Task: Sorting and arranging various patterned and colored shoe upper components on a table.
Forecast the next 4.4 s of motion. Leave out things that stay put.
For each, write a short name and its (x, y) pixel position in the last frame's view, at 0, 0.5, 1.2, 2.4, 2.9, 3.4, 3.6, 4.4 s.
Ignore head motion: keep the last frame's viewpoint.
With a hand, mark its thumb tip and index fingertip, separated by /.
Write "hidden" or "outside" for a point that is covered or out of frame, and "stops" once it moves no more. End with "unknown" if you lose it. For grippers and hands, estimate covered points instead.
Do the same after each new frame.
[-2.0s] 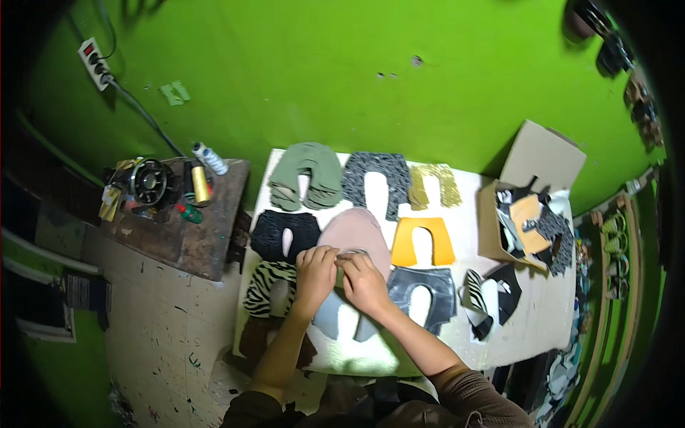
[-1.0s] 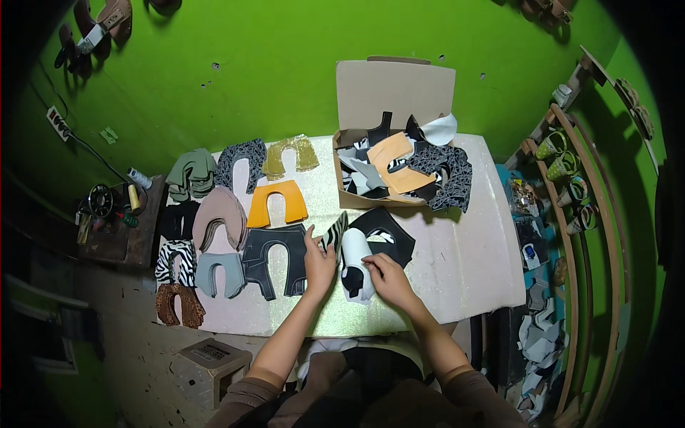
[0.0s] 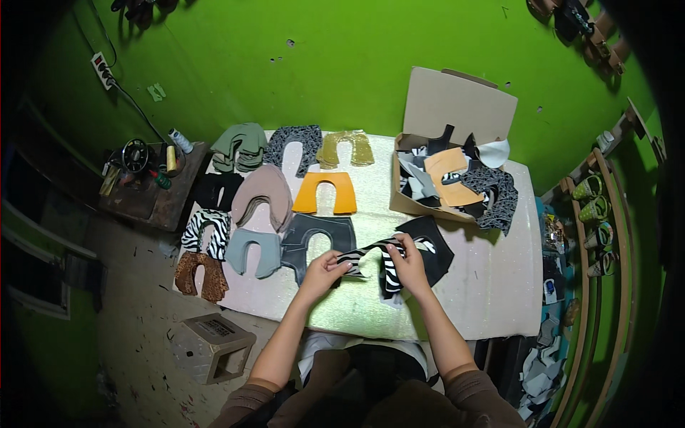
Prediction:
zebra-print shoe upper: (371, 253) (264, 247) (212, 223) (197, 220) (207, 225) stops
left hand: (350, 265)/(349, 258) (249, 252)/(246, 254) (201, 223)/(198, 225) (228, 239)/(224, 222) (322, 272)/(324, 264) (394, 280)/(392, 264) (390, 275)/(383, 261) (373, 242)/(385, 252)
right hand: (387, 247)/(391, 241) (291, 249)/(294, 247) (233, 225)/(240, 221) (235, 245)/(234, 225) (358, 269)/(359, 257) (405, 271)/(415, 260) (394, 273)/(402, 263) (438, 256)/(446, 245)

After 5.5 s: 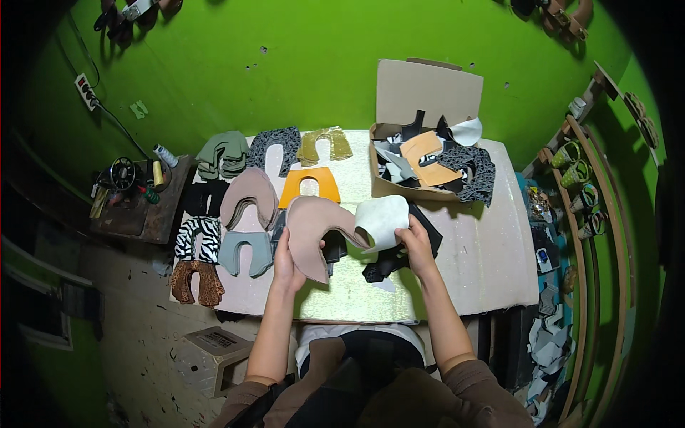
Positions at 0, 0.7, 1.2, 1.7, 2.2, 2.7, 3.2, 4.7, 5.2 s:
pink shoe upper with white backing: (382, 218) (285, 221) (273, 204) (214, 208) (215, 221) (247, 208) (224, 226) (245, 216) (259, 177)
pink shoe upper with white backing: (317, 220) (221, 213) (193, 210) (213, 211) (211, 226) (200, 220) (209, 228) (239, 220) (255, 181)
left hand: (287, 228)/(313, 225) (196, 222)/(216, 217) (174, 219)/(190, 215) (210, 227)/(216, 231) (207, 231)/(212, 230) (193, 223)/(201, 223) (202, 226)/(205, 227) (227, 225)/(235, 219) (240, 190)/(241, 186)
right hand: (397, 228)/(394, 223) (298, 214)/(299, 214) (278, 203)/(282, 206) (210, 226)/(218, 226) (218, 220)/(222, 224) (251, 207)/(255, 213) (226, 224)/(234, 225) (258, 224)/(260, 222) (277, 183)/(280, 181)

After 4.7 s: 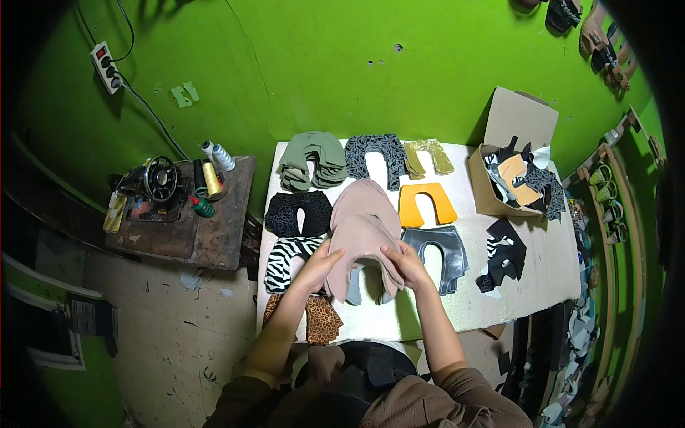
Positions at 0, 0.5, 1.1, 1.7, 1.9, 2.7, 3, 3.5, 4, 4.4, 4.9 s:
pink shoe upper with white backing: (364, 238) (367, 191) (363, 199) stops
pink shoe upper with white backing: (354, 242) (363, 196) (360, 203) hidden hidden hidden hidden hidden hidden hidden hidden
black leopard-textured shoe upper: (492, 275) (492, 275) (492, 275) (492, 275) (492, 275) (506, 257) (506, 267) (496, 275) (505, 256) (496, 277) (494, 281)
left hand: (344, 249)/(344, 240) (345, 205)/(340, 199) (355, 235)/(355, 218) (434, 275)/(436, 265) (464, 274)/(466, 265) (496, 273)/(489, 265) (499, 255)/(501, 256) (491, 256)/(497, 262) (479, 250)/(484, 241) (481, 231)/(489, 237) (484, 232)/(496, 242)
right hand: (384, 247)/(379, 243) (394, 200)/(391, 196) (396, 236)/(391, 227) (445, 272)/(441, 266) (476, 272)/(471, 266) (513, 259)/(517, 242) (507, 284)/(501, 268) (506, 261)/(506, 251) (531, 239)/(529, 235) (507, 273)/(503, 270) (497, 275)/(494, 263)

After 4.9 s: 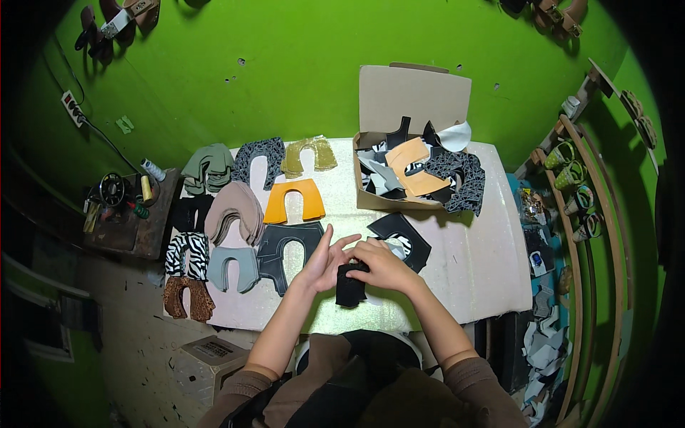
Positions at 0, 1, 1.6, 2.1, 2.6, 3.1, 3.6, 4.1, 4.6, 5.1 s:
black leopard-textured shoe upper: (351, 282) (357, 252) (343, 248) (344, 259) (305, 269) (214, 244) (201, 210) (192, 208) stops
left hand: (330, 226)/(363, 238) (334, 240)/(345, 249) (333, 238)/(342, 246) (321, 253)/(327, 260) (283, 276)/(292, 271) (197, 256)/(200, 247) (186, 214)/(187, 210) (204, 232)/(204, 225) (272, 244)/(276, 240) (364, 265)/(367, 255)
right hand: (352, 276)/(351, 261) (377, 259)/(377, 252) (386, 250)/(388, 237) (365, 268)/(358, 258) (324, 270)/(319, 261) (228, 243)/(227, 240) (214, 215)/(215, 202) (215, 235)/(207, 222) (296, 264)/(286, 257) (406, 255)/(410, 245)

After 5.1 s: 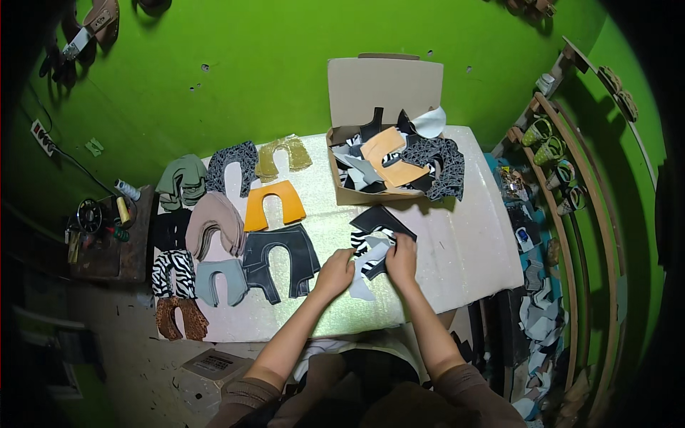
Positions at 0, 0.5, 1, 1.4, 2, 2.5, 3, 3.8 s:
glossy black leather shoe upper: (390, 224) (384, 236) (359, 238) (295, 249) (277, 241) stops
left hand: (351, 263)/(352, 253) (353, 275)/(351, 264) (328, 247)/(326, 237) (271, 260)/(263, 254) (263, 249)/(257, 230) (281, 255)/(275, 235) (284, 255)/(278, 239) (281, 264)/(275, 243)
right hand: (392, 248)/(394, 237) (396, 240)/(402, 230) (374, 235)/(373, 220) (328, 259)/(327, 244) (303, 248)/(307, 227) (292, 247)/(289, 234) (294, 252)/(293, 238) (297, 255)/(292, 236)

